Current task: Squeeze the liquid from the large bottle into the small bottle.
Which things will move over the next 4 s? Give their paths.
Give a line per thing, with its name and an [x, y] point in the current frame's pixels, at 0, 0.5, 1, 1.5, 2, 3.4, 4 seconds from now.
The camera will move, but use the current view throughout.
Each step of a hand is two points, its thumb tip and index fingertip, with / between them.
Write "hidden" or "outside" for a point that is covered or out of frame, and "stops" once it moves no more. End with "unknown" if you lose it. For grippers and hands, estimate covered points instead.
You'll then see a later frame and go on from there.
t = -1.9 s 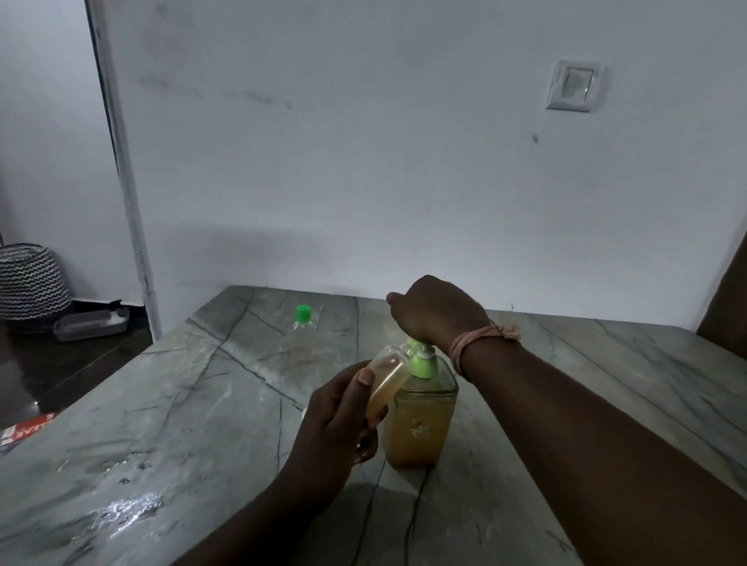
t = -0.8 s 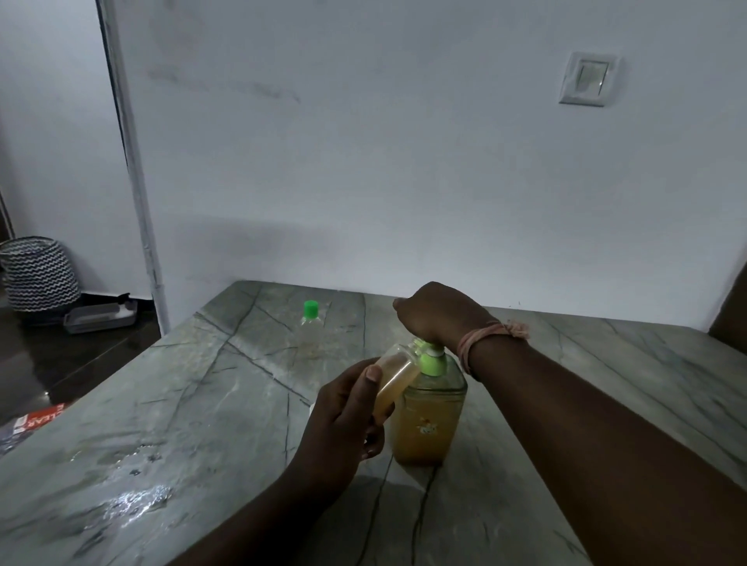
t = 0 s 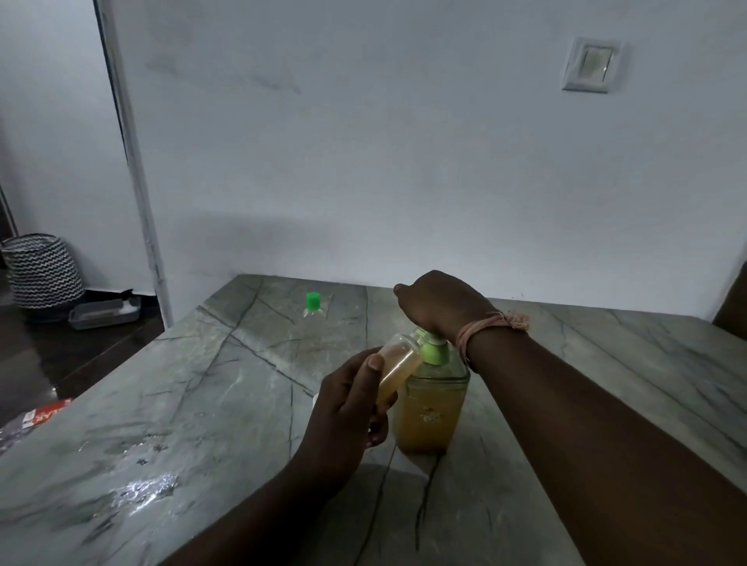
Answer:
left hand: [383, 362]/[408, 361] [383, 362]/[406, 357] [386, 360]/[403, 359] [385, 363]/[404, 356] [385, 359]/[405, 356] [412, 377]/[409, 347] [410, 374]/[408, 343]

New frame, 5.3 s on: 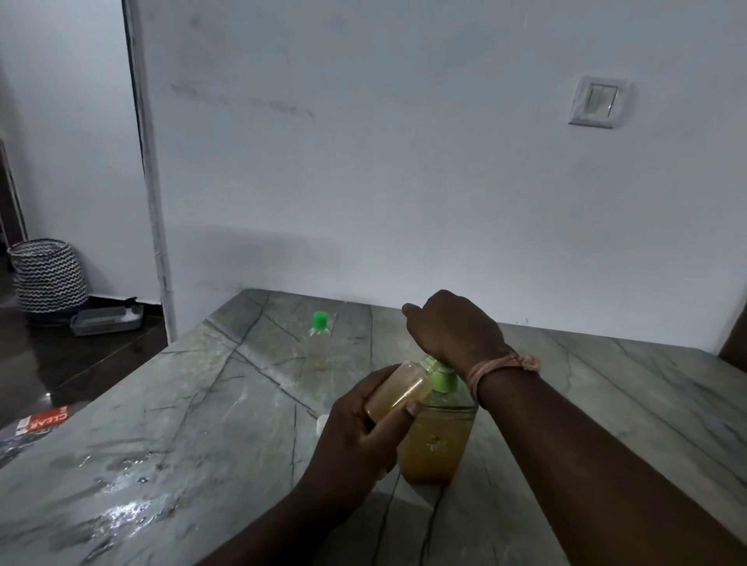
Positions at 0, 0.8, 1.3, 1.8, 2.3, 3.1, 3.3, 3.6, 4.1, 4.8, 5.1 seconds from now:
right hand: [409, 303]/[426, 325] [404, 307]/[426, 328] [407, 313]/[425, 331] [401, 310]/[422, 330] [404, 309]/[424, 328] [403, 308]/[426, 329] [406, 312]/[427, 333] [406, 304]/[429, 324] [411, 310]/[430, 331] [430, 315]/[420, 313] [422, 303]/[421, 314]

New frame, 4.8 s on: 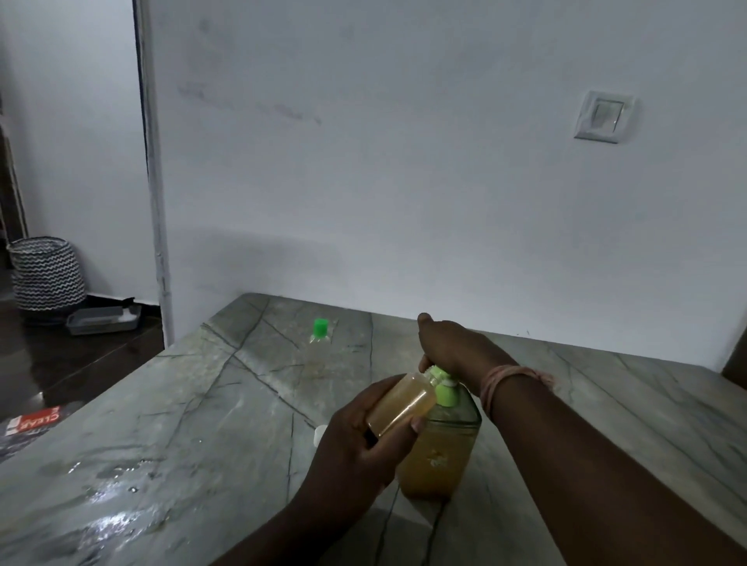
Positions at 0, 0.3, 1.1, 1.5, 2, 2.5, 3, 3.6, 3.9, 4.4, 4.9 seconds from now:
right hand: [433, 324]/[423, 322] [425, 312]/[423, 323] [408, 309]/[422, 330] [422, 314]/[418, 319] [426, 312]/[417, 325] [420, 309]/[422, 343] [427, 322]/[421, 330] [419, 314]/[420, 326] [423, 318]/[420, 330] [418, 314]/[420, 326] [421, 312]/[422, 324]

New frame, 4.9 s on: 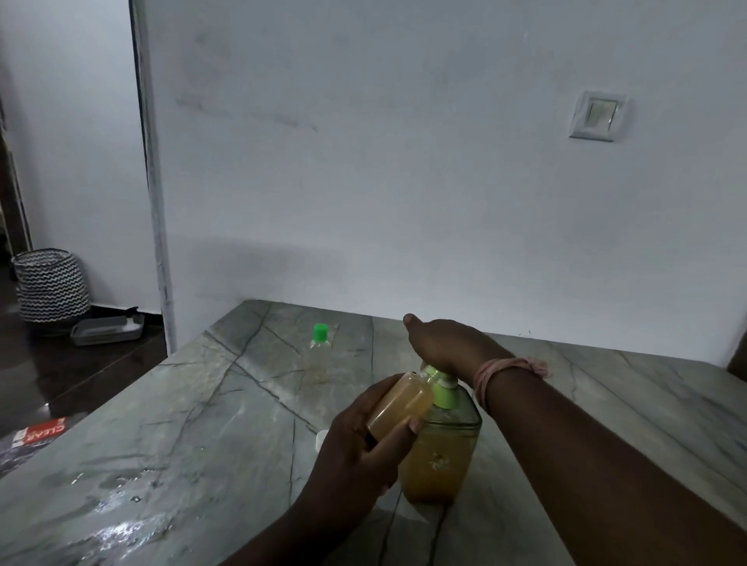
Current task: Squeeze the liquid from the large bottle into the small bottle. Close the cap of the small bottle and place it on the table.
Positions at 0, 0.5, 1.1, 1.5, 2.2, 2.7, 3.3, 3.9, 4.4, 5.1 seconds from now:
small bottle of amber liquid: [402, 406] [398, 408] [399, 407] [399, 409] [397, 404] [359, 377] [306, 361] [314, 359] [320, 362] [338, 368]
white bottle cap: [320, 441] [320, 441] [320, 441] hidden hidden hidden [315, 442] [317, 304] [344, 328] [350, 338]
left hand: [419, 420]/[411, 378] [423, 421]/[412, 377] [421, 430]/[407, 377] [424, 428]/[414, 374] [417, 424]/[411, 375] [373, 396]/[370, 366] [319, 371]/[312, 352] [323, 365]/[312, 345] [332, 371]/[318, 343] [346, 377]/[339, 348]
right hand: [420, 314]/[422, 327] [419, 312]/[424, 338] [428, 305]/[428, 344] [425, 304]/[424, 340] [423, 305]/[427, 337] [411, 273]/[410, 309] [317, 450]/[313, 424] [327, 308]/[313, 287] [352, 329]/[339, 309] [353, 332]/[333, 333]

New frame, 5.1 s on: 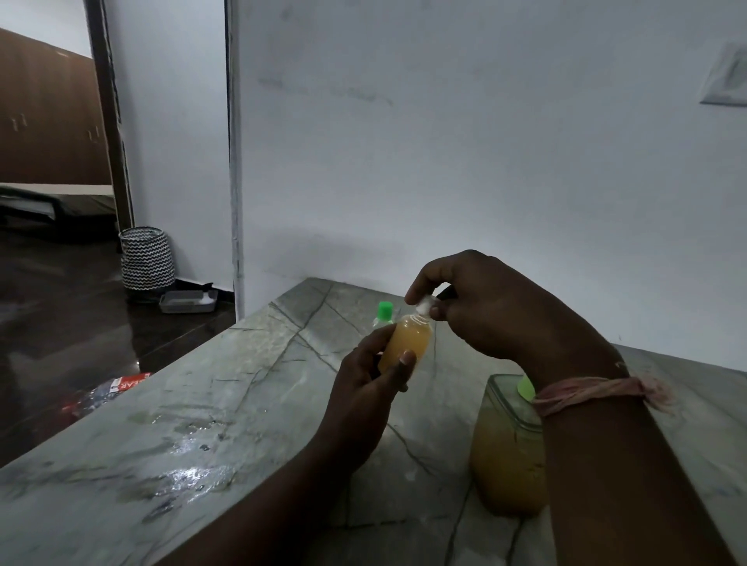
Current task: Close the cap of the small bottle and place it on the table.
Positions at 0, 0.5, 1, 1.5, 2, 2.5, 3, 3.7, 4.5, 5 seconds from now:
small bottle of amber liquid: [406, 343] [413, 353] [416, 353] [412, 349] [411, 349] [411, 352] [405, 353] [417, 338] [418, 349] [426, 341]
white bottle cap: [427, 307] [430, 309] [432, 315] [430, 306] [426, 309] [426, 313] [420, 307] [420, 293] [427, 312] [430, 322]
small empty clear bottle: [382, 329] [382, 329] [382, 329] [382, 329] [382, 329] [382, 329] [382, 329] [382, 329] [382, 329] [299, 345]
green bottle cap: [385, 310] [385, 310] [385, 310] [385, 310] [385, 310] [385, 310] [385, 310] [385, 310] [385, 310] [286, 335]
left hand: [416, 353]/[407, 323] [399, 348]/[422, 333] [406, 347]/[418, 329] [402, 344]/[417, 328] [398, 345]/[413, 329] [396, 340]/[412, 334] [391, 341]/[419, 352] [386, 334]/[398, 327] [361, 359]/[370, 340] [305, 367]/[297, 337]
right hand: [427, 304]/[405, 302] [437, 319]/[409, 301] [399, 289]/[459, 329] [418, 276]/[449, 314] [427, 293]/[427, 284] [427, 314]/[414, 300] [406, 309]/[412, 314] [416, 298]/[422, 297] [414, 311]/[416, 309] [324, 333]/[334, 301]

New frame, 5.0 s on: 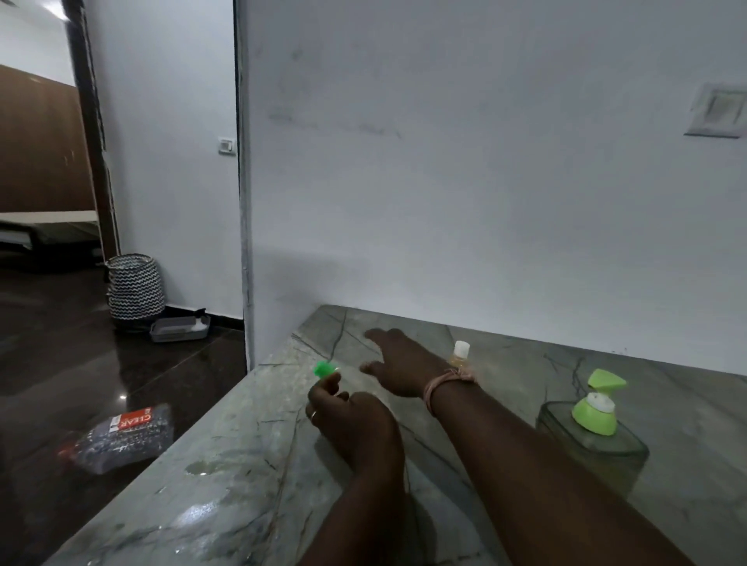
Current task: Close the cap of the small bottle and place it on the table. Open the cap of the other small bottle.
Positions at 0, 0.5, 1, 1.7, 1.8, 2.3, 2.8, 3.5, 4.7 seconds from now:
small empty clear bottle: [348, 383] [334, 394] [404, 412] [419, 399] [417, 400] [408, 399] [411, 406] [412, 402] [390, 369]
green bottle cap: [324, 370] [314, 388] [397, 389] [447, 381] [440, 381] [429, 381] [429, 391] [435, 386] [430, 420]
left hand: [353, 404]/[342, 374] [332, 400]/[303, 392] [387, 386]/[378, 374] [423, 385]/[446, 409] [419, 388]/[438, 414] [401, 391]/[415, 408] [408, 392]/[422, 411] [403, 392]/[420, 413] [385, 376]/[399, 372]
right hand: [363, 366]/[367, 334] [345, 399]/[337, 389] [408, 416]/[421, 388] [443, 381]/[448, 386] [439, 383]/[441, 388] [434, 393]/[433, 371] [447, 403]/[433, 383] [446, 399]/[436, 378] [432, 428]/[438, 415]

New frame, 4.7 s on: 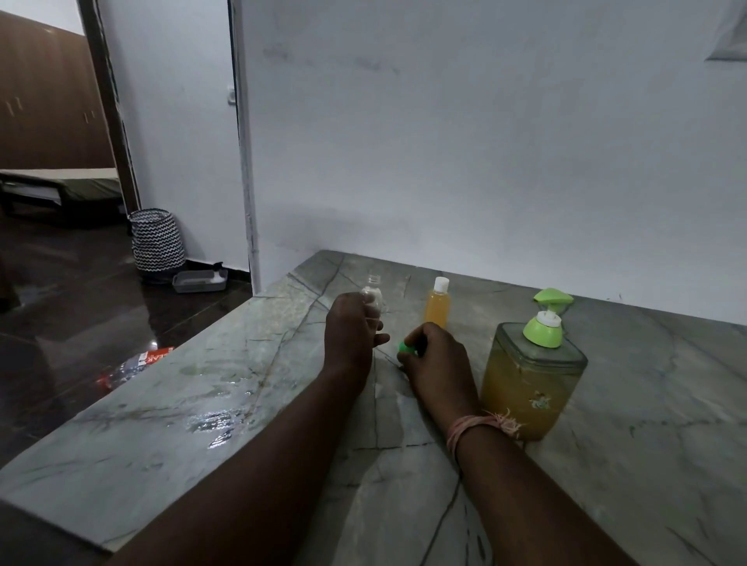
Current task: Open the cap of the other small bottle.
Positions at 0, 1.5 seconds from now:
small empty clear bottle: [371, 301] [488, 325]
left hand: [360, 301]/[374, 300] [473, 322]/[492, 311]
right hand: [403, 349]/[408, 338] [514, 263]/[512, 298]

